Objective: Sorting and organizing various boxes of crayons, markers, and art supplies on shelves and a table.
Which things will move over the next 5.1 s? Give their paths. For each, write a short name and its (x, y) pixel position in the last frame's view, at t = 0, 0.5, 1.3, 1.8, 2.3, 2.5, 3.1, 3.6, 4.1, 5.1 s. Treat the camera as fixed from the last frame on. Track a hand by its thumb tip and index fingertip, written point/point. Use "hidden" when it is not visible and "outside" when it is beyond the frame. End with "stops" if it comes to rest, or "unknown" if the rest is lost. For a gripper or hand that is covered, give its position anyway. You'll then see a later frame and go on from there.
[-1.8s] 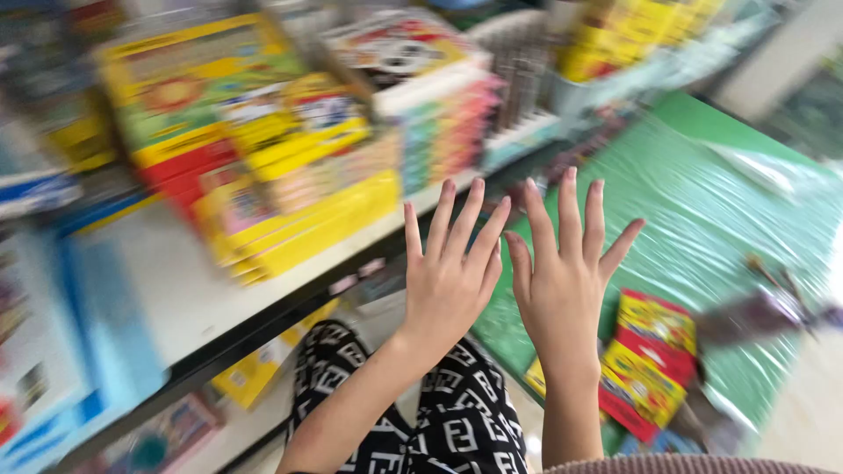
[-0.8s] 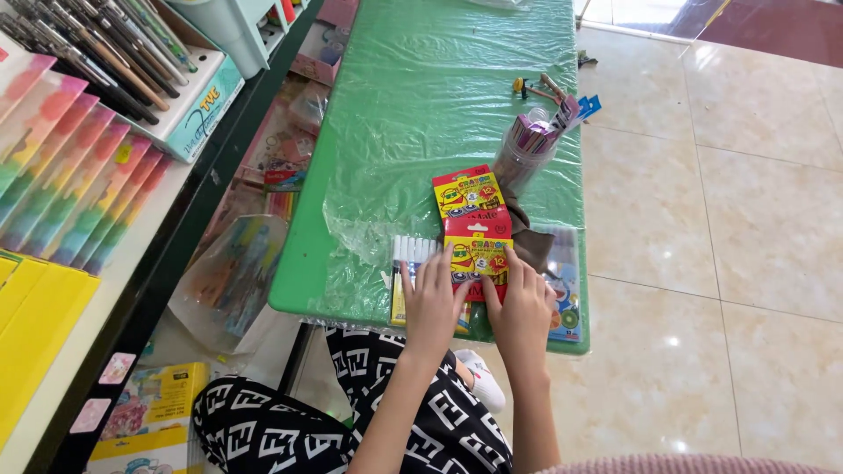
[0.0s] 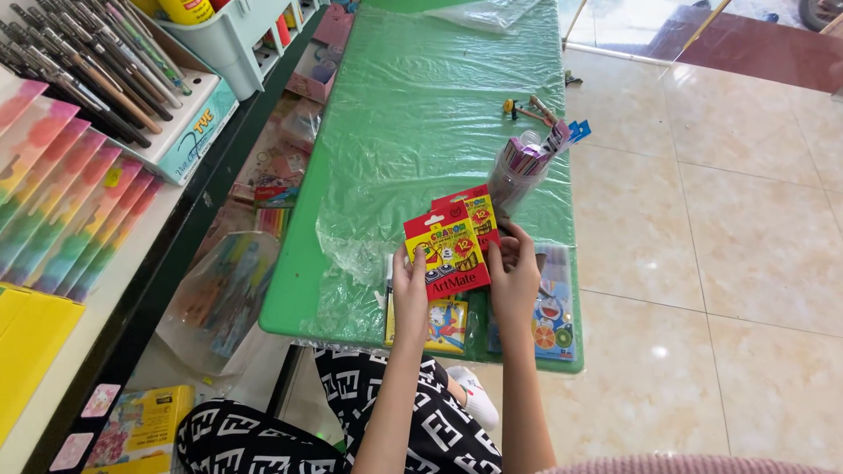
red and yellow ArtMate crayon box: (445, 253) (451, 267) (475, 293) (494, 295) (497, 301) (422, 304) outside outside outside outside
clear blue Doraemon pack of coloured pens: (548, 303) (548, 303) (537, 306) (539, 308) (559, 300) (496, 283) (248, 364) (203, 423) (192, 437) (172, 459)
left hand: (417, 251)/(418, 239) (423, 261)/(403, 235) (468, 288)/(455, 276) (476, 286)/(471, 276) (479, 285)/(475, 273) (403, 289)/(399, 271) outside outside outside outside
right hand: (491, 243)/(504, 227) (498, 299)/(491, 275) (541, 309)/(573, 290) (555, 305)/(568, 293) (593, 316)/(586, 299) (526, 295)/(516, 276) (224, 395)/(203, 367) outside/(146, 443) outside/(106, 446) outside

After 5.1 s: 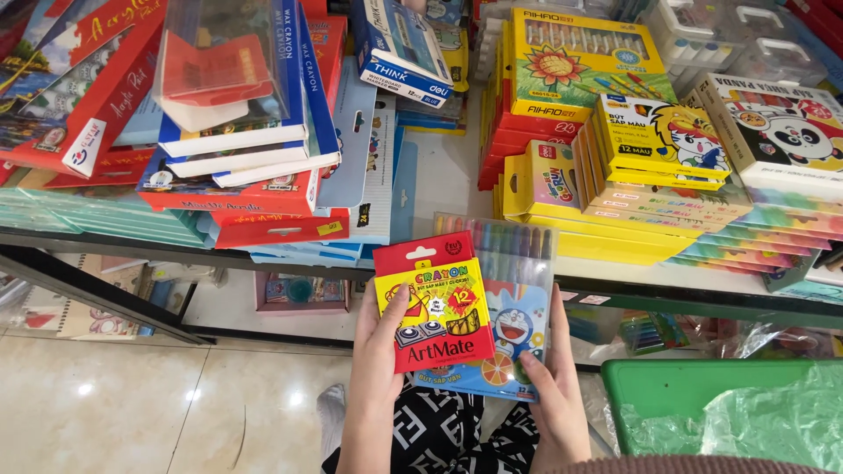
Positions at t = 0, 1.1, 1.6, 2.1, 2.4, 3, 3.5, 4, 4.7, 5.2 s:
red and yellow ArtMate crayon box: (433, 303) (422, 308) (426, 307) (444, 316) (445, 323) (445, 292) (440, 281) (438, 252) (441, 242) (438, 242)
clear blue Doraemon pack of coloured pens: (499, 308) (489, 306) (491, 306) (504, 312) (505, 318) (498, 295) (492, 287) (491, 262) (490, 255) (489, 253)
left hand: (399, 291)/(400, 268) (388, 295)/(389, 274) (396, 294)/(398, 273) (419, 298)/(413, 268) (420, 309)/(396, 261) (410, 311)/(383, 268) (401, 288)/(369, 268) (370, 274)/(359, 265) (408, 268)/(399, 262) (419, 270)/(403, 250)
right hand: (523, 357)/(553, 290) (502, 349)/(538, 289) (508, 341)/(537, 288) (506, 343)/(527, 291) (506, 347)/(522, 292) (495, 318)/(504, 274) (487, 311)/(506, 272) (472, 326)/(508, 278) (476, 313)/(511, 278) (469, 296)/(499, 265)

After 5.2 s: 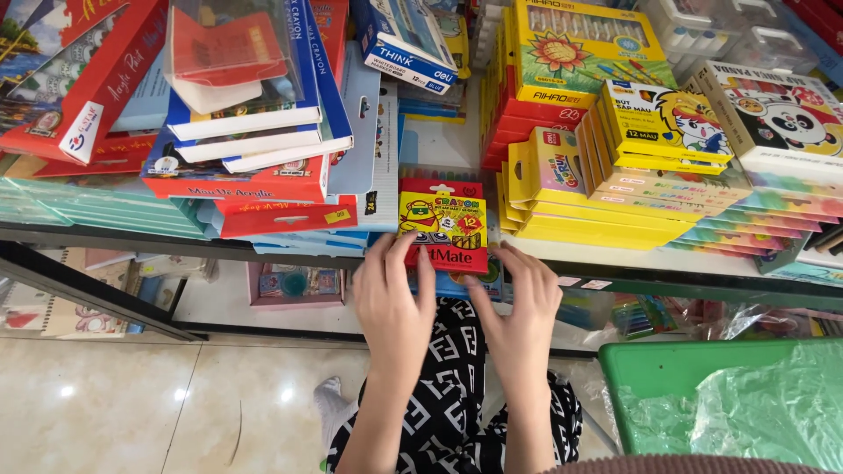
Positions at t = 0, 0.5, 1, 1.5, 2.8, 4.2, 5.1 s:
red and yellow ArtMate crayon box: (443, 226) (463, 218) (458, 221) (460, 213) (444, 221) (573, 236) (614, 122)
red and yellow ArtMate crayon box: hidden (408, 208) (408, 208) (408, 208) hidden (566, 297) (556, 115)
clear blue Doraemon pack of coloured pens: (493, 237) (444, 220) stops
left hand: (424, 254)/(407, 234) (454, 253)/(441, 221) (451, 253)/(436, 222) (445, 263)/(421, 229) (431, 270)/(405, 237) (540, 263)/(501, 209) (592, 152)/(551, 97)
right hand: (472, 281)/(502, 249) (473, 270)/(496, 235) (471, 272)/(487, 235) (462, 269)/(490, 226) (482, 256)/(498, 241) (627, 288)/(667, 262) (721, 142)/(740, 122)

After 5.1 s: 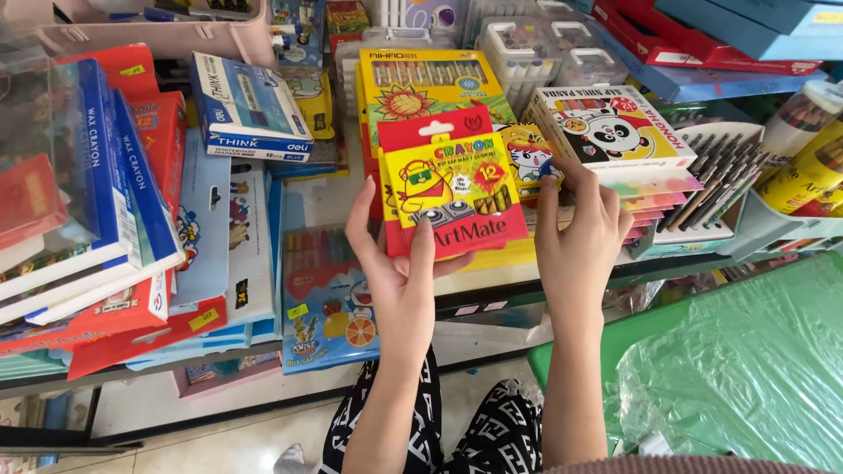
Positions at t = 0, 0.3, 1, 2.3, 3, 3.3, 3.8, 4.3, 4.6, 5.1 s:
red and yellow ArtMate crayon box: (450, 184) (470, 158) (515, 160) (519, 147) stops
red and yellow ArtMate crayon box: (385, 198) (474, 219) (524, 218) (531, 187) stops
clear blue Doraemon pack of coloured pens: (333, 298) (333, 298) (333, 298) (341, 319) (362, 409) (476, 406) (737, 430) (737, 381) (703, 364) (714, 364)
left hand: (425, 227)/(374, 182) (430, 191)/(392, 147) (510, 207)/(491, 159) (354, 387)/(356, 345) outside/(397, 465) outside (667, 473)/outside (670, 397)/(728, 416) (647, 377)/(692, 383) (657, 373)/(680, 370)
right hand: (547, 183)/(557, 163) (590, 188)/(571, 167) (576, 197)/(574, 168) (400, 334)/(405, 310) (437, 459)/(442, 442) outside outside (725, 433)/(747, 427) (678, 403)/(695, 393) (691, 407)/(707, 390)

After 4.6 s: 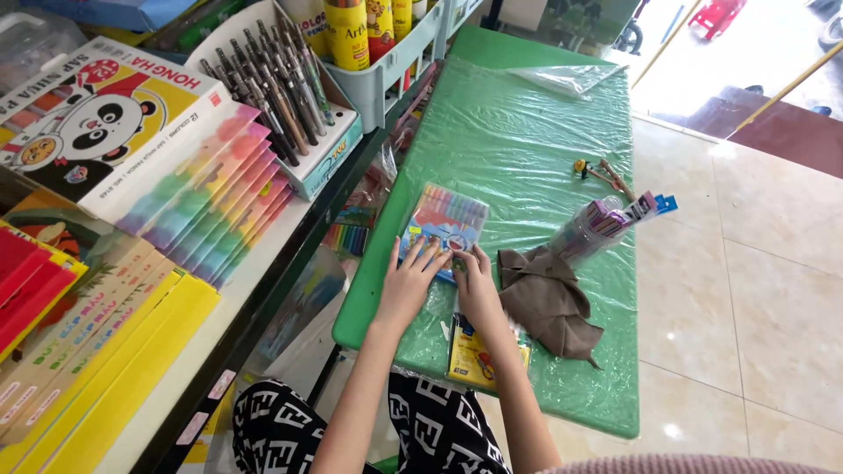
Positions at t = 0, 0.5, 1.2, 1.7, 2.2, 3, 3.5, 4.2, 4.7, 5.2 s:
left hand: (425, 274)/(448, 251) (427, 265)/(437, 248) (428, 276)/(436, 258) (432, 264)/(440, 249) (439, 263)/(446, 245) (454, 361)/(459, 315) (444, 346)/(456, 317) (446, 348)/(458, 321) (452, 349)/(463, 324) (445, 367)/(456, 339)
right hand: (455, 270)/(458, 252) (464, 263)/(462, 242) (462, 274)/(460, 252) (464, 263)/(463, 243) (463, 264)/(465, 245) (464, 319)/(465, 308) (454, 364)/(463, 337) (478, 364)/(472, 334) (505, 372)/(496, 342) (501, 391)/(489, 364)

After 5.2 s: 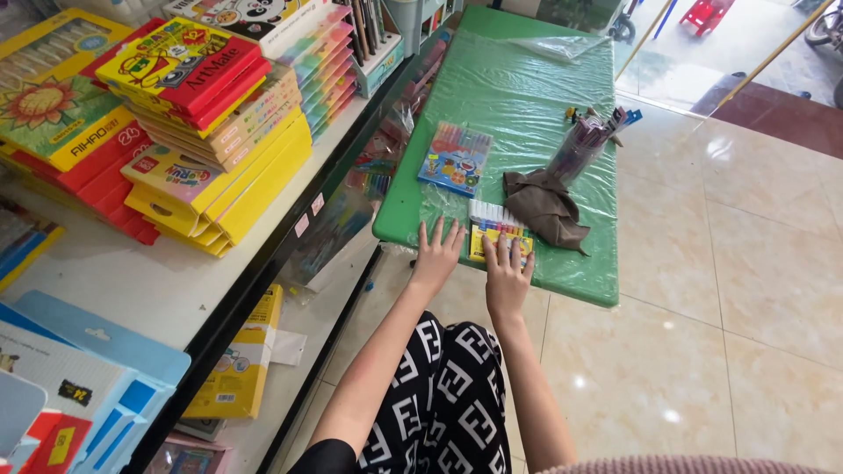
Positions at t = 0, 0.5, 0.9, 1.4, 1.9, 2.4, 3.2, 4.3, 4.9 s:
left hand: (451, 250)/(461, 225) (441, 289)/(448, 265) (428, 320)/(437, 295) (415, 343)/(427, 315) (412, 349)/(421, 321) (418, 348)/(427, 322) (396, 390)/(405, 365) (378, 415)/(390, 387) (380, 415)/(389, 389)
right hand: (497, 261)/(488, 236) (487, 305)/(479, 282) (474, 337)/(470, 313) (461, 359)/(459, 335) (456, 364)/(454, 340) (462, 363)/(458, 338) (449, 414)/(438, 385) (430, 439)/(421, 413) (430, 438)/(421, 412)

